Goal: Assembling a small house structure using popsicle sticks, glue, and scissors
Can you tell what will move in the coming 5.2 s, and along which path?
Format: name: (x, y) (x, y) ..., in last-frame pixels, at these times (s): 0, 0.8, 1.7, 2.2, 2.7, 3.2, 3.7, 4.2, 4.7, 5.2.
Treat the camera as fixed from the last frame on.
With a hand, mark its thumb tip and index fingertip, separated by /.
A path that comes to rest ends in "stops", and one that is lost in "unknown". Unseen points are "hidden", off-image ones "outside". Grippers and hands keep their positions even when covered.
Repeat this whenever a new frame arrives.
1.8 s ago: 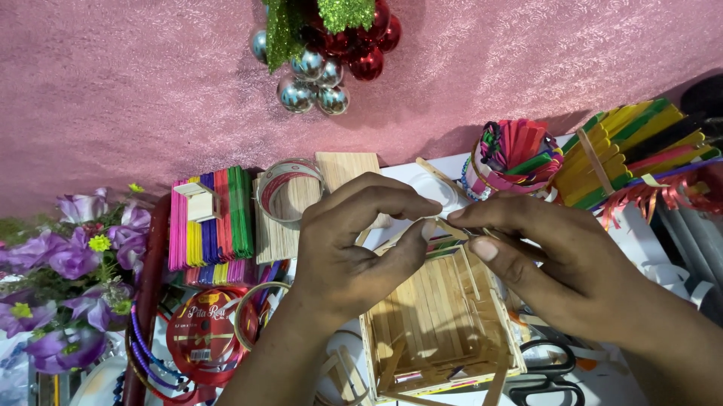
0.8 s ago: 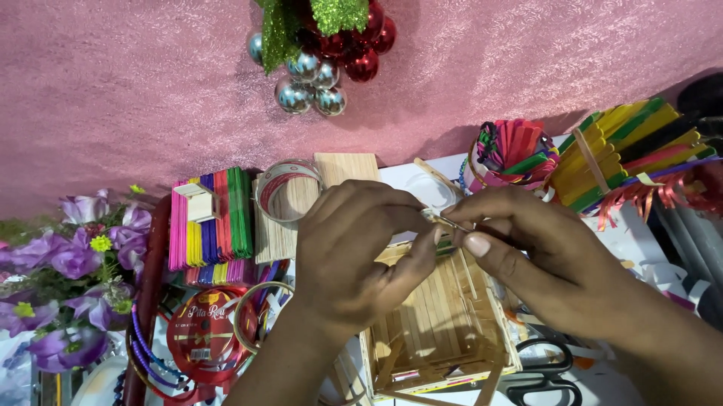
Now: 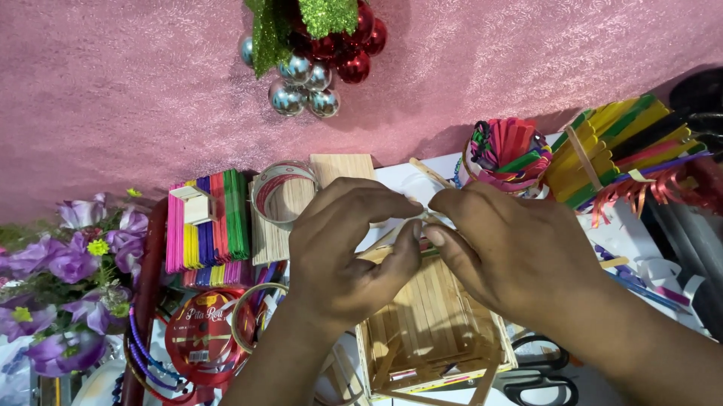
small metal cutter tool: hidden hidden hidden hidden hidden (451, 216) (469, 209) (466, 218) (469, 216) (482, 216)
right hand: (434, 232)/(442, 204) (426, 216)/(458, 223) (432, 223)/(461, 226) (429, 214)/(460, 221) (467, 228)/(448, 201) (470, 230)/(442, 210) (481, 221)/(472, 221) (472, 222)/(463, 225) (470, 224)/(454, 221) (473, 223)/(457, 214)

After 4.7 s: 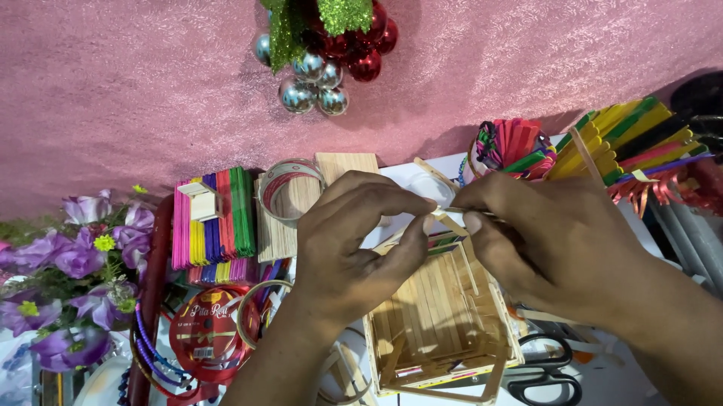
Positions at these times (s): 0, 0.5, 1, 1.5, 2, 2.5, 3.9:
small metal cutter tool: (479, 212) (491, 212) (491, 212) (495, 211) (474, 232) (456, 249) (463, 283)
white tape backing strip: hidden hidden hidden hidden (430, 213) (428, 225) (410, 258)
left hand: (426, 217)/(426, 207) (426, 219)/(426, 208) (425, 218)/(427, 207) (424, 221)/(423, 205) (420, 222)/(424, 205) (411, 220)/(428, 211) (386, 247)/(411, 230)
right hand: (479, 219)/(464, 217) (482, 219)/(466, 211) (478, 216)/(466, 216) (466, 217)/(448, 202) (451, 227)/(442, 219) (431, 243)/(451, 239) (424, 280)/(428, 274)

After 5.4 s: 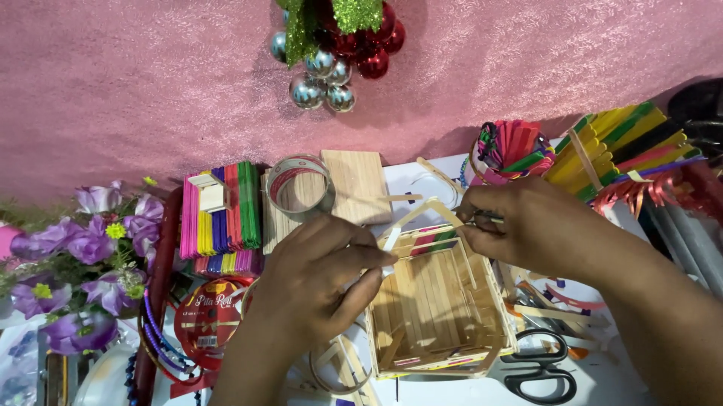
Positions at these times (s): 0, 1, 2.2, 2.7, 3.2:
small metal cutter tool: (486, 218) (485, 218) (529, 245) hidden hidden
white tape backing strip: (390, 245) (327, 309) hidden hidden hidden
thin roll of white double-sided tape: (341, 359) (341, 359) (340, 357) (313, 334) (390, 301)
left hand: (385, 269)/(388, 259) (287, 353)/(302, 345) (356, 398)/(347, 375) (315, 385)/(311, 370) (409, 359)/(404, 344)
right hand: (463, 233)/(473, 225) (461, 233)/(473, 227) (525, 255)/(522, 256) (522, 273)/(511, 238) (519, 392)/(496, 333)

